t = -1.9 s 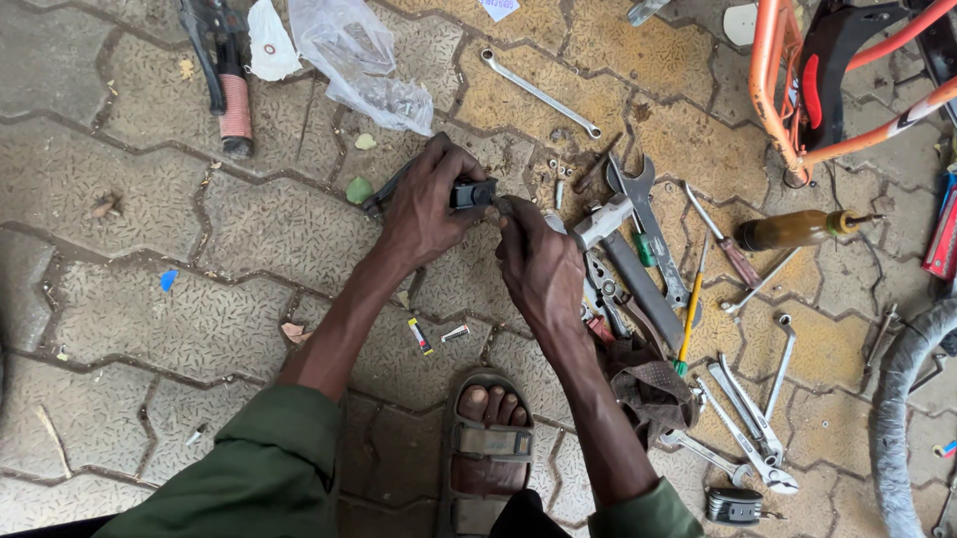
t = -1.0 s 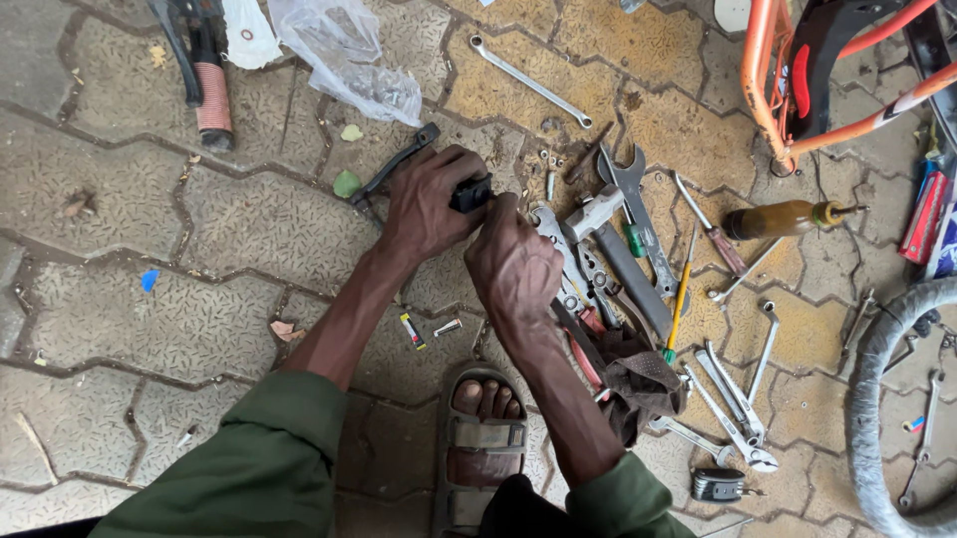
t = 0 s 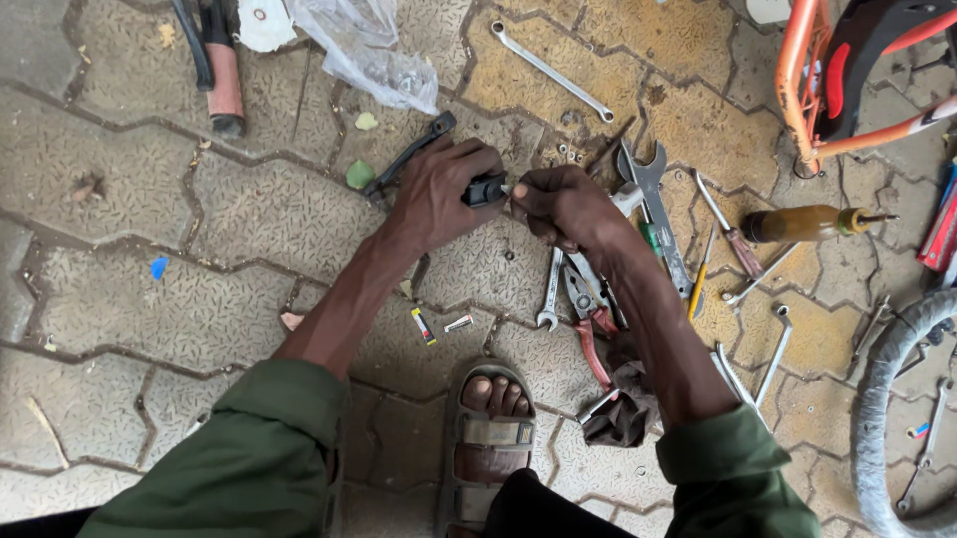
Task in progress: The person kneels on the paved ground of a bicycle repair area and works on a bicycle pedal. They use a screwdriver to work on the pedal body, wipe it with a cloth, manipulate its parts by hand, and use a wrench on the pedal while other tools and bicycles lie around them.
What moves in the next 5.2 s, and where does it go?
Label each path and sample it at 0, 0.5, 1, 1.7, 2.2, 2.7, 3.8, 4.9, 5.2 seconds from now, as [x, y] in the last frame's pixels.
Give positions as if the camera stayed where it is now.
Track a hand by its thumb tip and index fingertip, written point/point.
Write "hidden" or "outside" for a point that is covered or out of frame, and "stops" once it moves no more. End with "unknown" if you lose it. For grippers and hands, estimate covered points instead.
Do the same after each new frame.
black bicycle pedal: [483, 191] [480, 192] [481, 188] [527, 203] [559, 210] [449, 134] [389, 123] [491, 192] [513, 220]
dark brown cloth: [621, 407] [621, 407] [621, 407] [621, 407] [621, 407] [676, 404] [661, 447] [691, 457] [691, 457]
long flat pedal spanner: [594, 267] [594, 267] [594, 267] [594, 267] [594, 267] [594, 267] [594, 267] [570, 250] [591, 217]
flat gray metal blade: [576, 262] [575, 291] [563, 266] [550, 298] [585, 347] stops
left hand: [499, 201]/[488, 176] [499, 207]/[488, 176] [493, 206]/[486, 173] [557, 243]/[546, 189] [502, 173]/[531, 189] [404, 79]/[428, 89] [355, 52]/[365, 72] [515, 187]/[514, 146] [538, 209]/[534, 178]
right hand: [515, 190]/[521, 218] [518, 192]/[518, 221] [508, 213]/[510, 245] [552, 237]/[532, 225] [580, 217]/[577, 195] [575, 337]/[571, 332] [641, 338]/[639, 327] [571, 256]/[580, 237] [591, 220]/[593, 224]

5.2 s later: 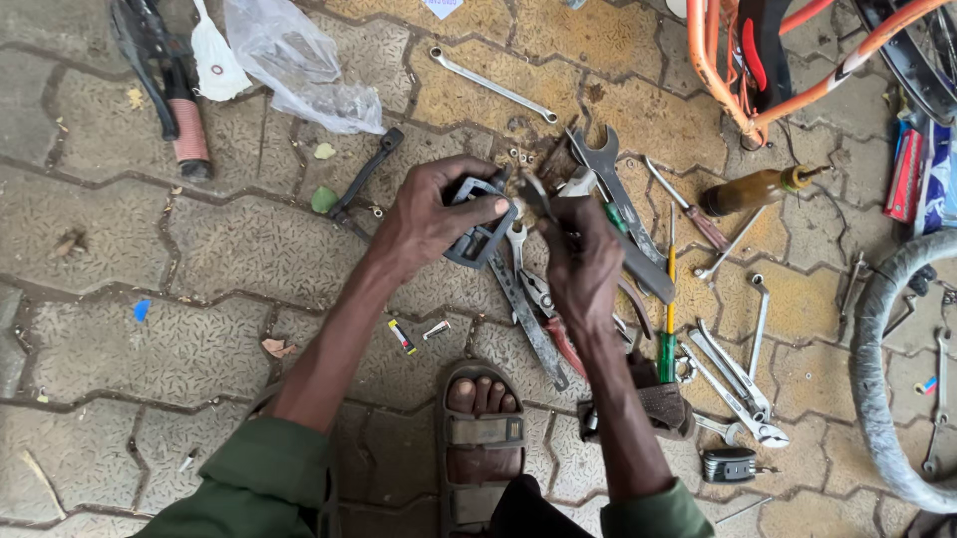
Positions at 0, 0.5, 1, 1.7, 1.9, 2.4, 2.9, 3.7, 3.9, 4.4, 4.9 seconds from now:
black bicycle pedal: [478, 223] [466, 235] [470, 209] [461, 178] [478, 178] [562, 173] [573, 205] [602, 213] [582, 213] [573, 212] [544, 170]
long flat pedal spanner: [544, 206] [522, 217] [516, 181] [504, 183] [501, 183] [494, 184] [463, 232] [449, 240] [455, 243] [459, 250] [428, 251]
left hand: [498, 208]/[493, 181] [492, 209]/[506, 179] [499, 173]/[501, 153] [454, 108]/[449, 120] [484, 114]/[476, 132] [489, 179]/[503, 122] [497, 204]/[503, 134] [519, 193]/[518, 130] [520, 206]/[513, 139] [548, 242]/[566, 149] [569, 178]/[537, 150]
right hand: [553, 213]/[555, 217] [520, 231]/[528, 227] [511, 201]/[516, 190] [465, 191]/[483, 143] [479, 235]/[502, 183] [580, 182]/[574, 162] [573, 214]/[580, 191] [590, 231]/[610, 201] [580, 236]/[588, 209] [562, 241]/[587, 201] [546, 206]/[574, 148]

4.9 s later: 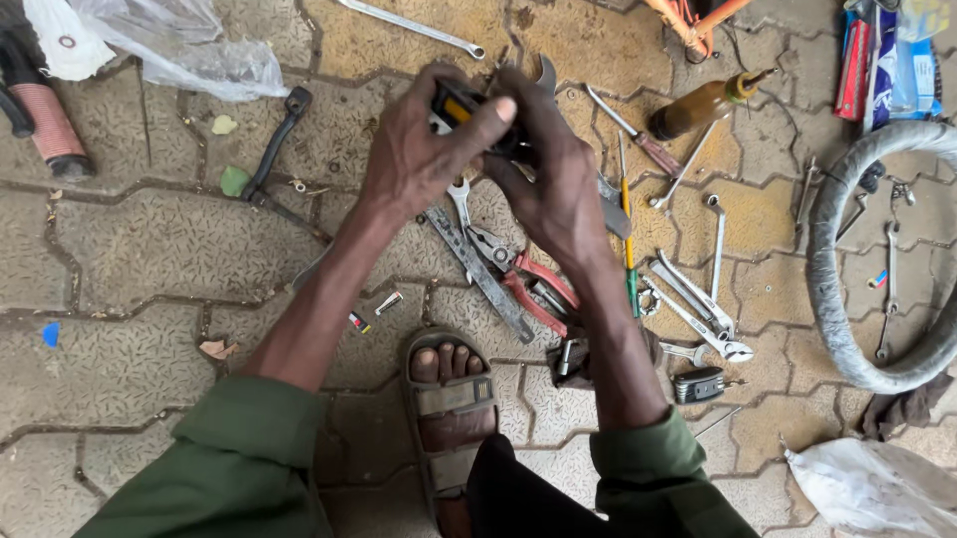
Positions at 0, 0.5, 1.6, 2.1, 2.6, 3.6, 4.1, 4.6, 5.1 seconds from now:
black bicycle pedal: [476, 118] [376, 56] outside [408, 23] [452, 55] [431, 125] [428, 128] [418, 127] [427, 108]
Y-shaped socket wrench: [568, 344] [569, 334] [535, 195] [525, 157] [559, 176] [526, 194] [517, 170] [503, 181] [513, 175]
long flat pedal spanner: [366, 224] [320, 252] hidden hidden hidden hidden hidden hidden hidden
left hand: [502, 123]/[469, 95] [368, 38]/[367, 51] outside [453, 57]/outside [492, 101]/outside [479, 126]/[415, 101] [471, 131]/[406, 114] [454, 132]/[393, 114] [466, 112]/[401, 85]
right hand: [482, 158]/[502, 88] [575, 322]/[568, 319] [519, 184]/[504, 175] [509, 113]/[488, 94] [532, 126]/[496, 163] [489, 166]/[483, 200] [482, 141]/[496, 152] [467, 153]/[471, 170] [489, 141]/[496, 171]

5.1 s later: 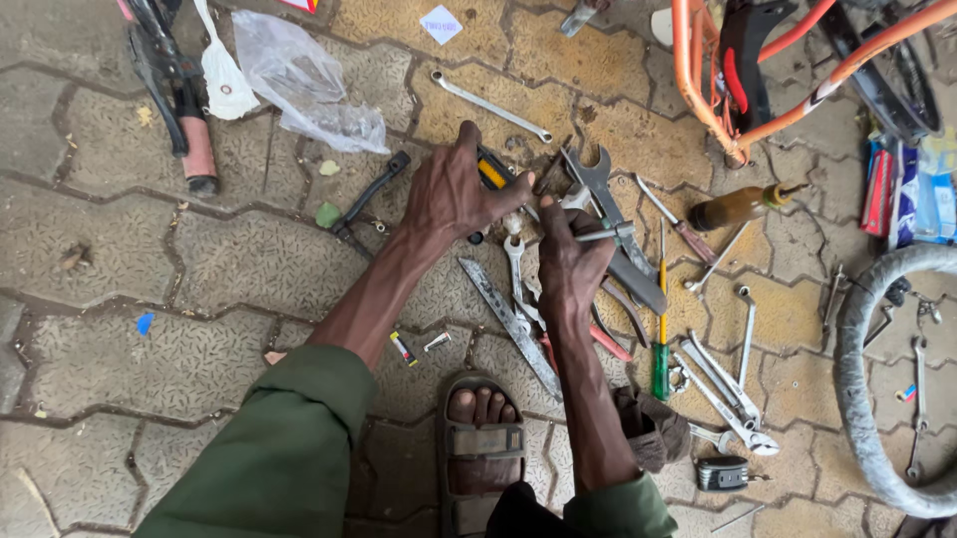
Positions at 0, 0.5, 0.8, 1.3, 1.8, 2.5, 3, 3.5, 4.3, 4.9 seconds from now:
black bicycle pedal: [493, 172] [486, 189] [459, 169] [456, 172] [448, 147] [465, 125] [465, 121] [460, 140] [485, 165] [486, 155]
Y-shaped socket wrench: [568, 239] [569, 239] [544, 210] [536, 204] [533, 206] [543, 223] [556, 215] [542, 227] [558, 249] [554, 247]
long flat pedal spanner: hidden hidden [379, 329] [313, 263] stops
left hand: [529, 180]/[473, 151] [522, 192]/[465, 170] [502, 162]/[436, 138] [486, 177]/[460, 158] [489, 149]/[436, 143] [502, 161]/[443, 90] [504, 139]/[463, 102] [506, 156]/[452, 116] [442, 130]/[474, 126] [450, 119]/[463, 114]
right hand: [546, 207]/[547, 234] [583, 206]/[572, 221] [544, 185]/[548, 193] [530, 222]/[530, 182] [580, 230]/[611, 209] [537, 267]/[554, 244] [547, 268]/[548, 260] [631, 243]/[557, 214] [567, 246]/[559, 242] [548, 247]/[546, 239]

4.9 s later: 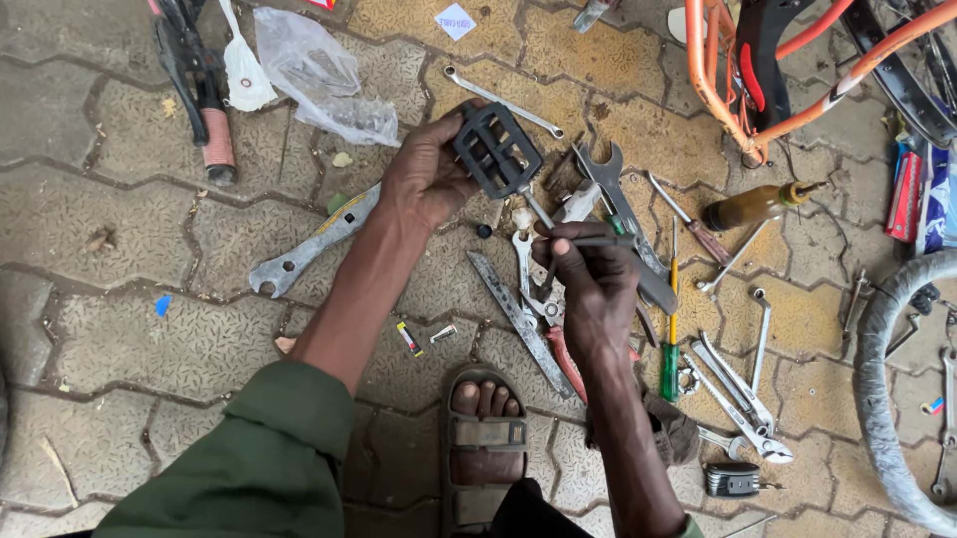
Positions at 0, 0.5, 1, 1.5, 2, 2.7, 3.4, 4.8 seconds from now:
black bicycle pedal: [496, 149] [474, 139] [460, 163] [462, 170] [430, 142] [423, 153] [416, 159] [475, 209]
Y-shaped socket wrench: [561, 241] [539, 226] [521, 240] [524, 264] [537, 276] [511, 298] [515, 303] [574, 285]
left hand: [461, 113]/[475, 108] [445, 77]/[451, 89] [423, 111]/[436, 133] [435, 112]/[438, 130] [417, 95]/[429, 92] [387, 98]/[406, 108] [379, 103]/[398, 118] [425, 179]/[386, 155]
right hand: [555, 240]/[553, 232] [539, 257]/[511, 257] [526, 251]/[530, 242] [510, 255]/[512, 248] [527, 289]/[536, 277] [511, 307]/[496, 297] [512, 312]/[508, 305] [582, 281]/[574, 276]

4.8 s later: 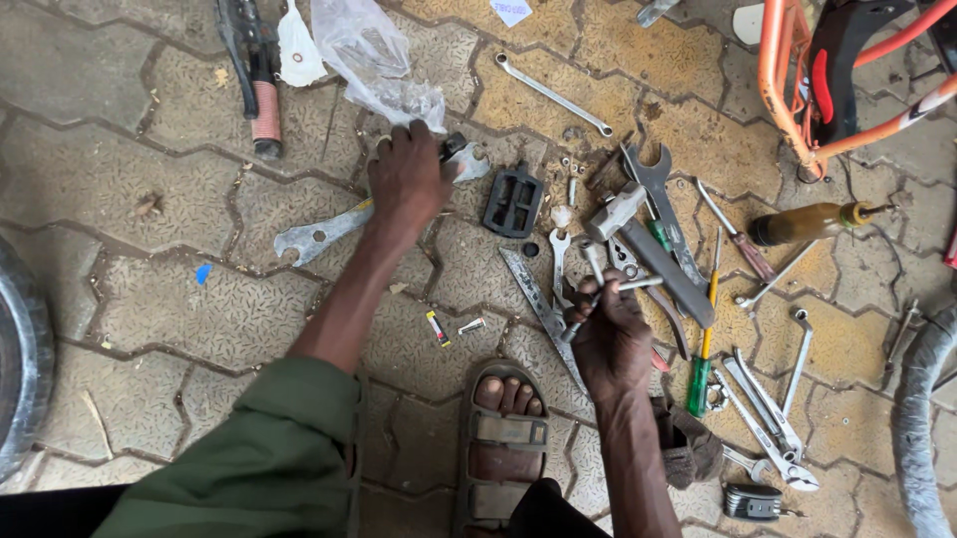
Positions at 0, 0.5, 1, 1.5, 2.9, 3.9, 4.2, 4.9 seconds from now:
black crank arm with spindle: [447, 148] [405, 82] [416, 68] [438, 82] [465, 93] [475, 100] [479, 90] [277, 7]
Y-shaped socket wrench: [606, 288] [594, 285] [593, 272] [596, 272] [579, 294] [559, 310] [561, 308] [664, 337]
left hand: [462, 168]/[425, 141] [397, 69]/[411, 70] [435, 58]/[441, 64] [456, 73]/[458, 87] [483, 83]/[477, 92] [488, 87]/[495, 79] [497, 69]/[499, 64] outside
right hand: [614, 285]/[606, 279] [596, 282]/[588, 267] [579, 269]/[586, 257] [587, 275]/[595, 266] [581, 304]/[566, 313] [554, 283]/[514, 283] [562, 280]/[523, 284] [639, 315]/[631, 321]

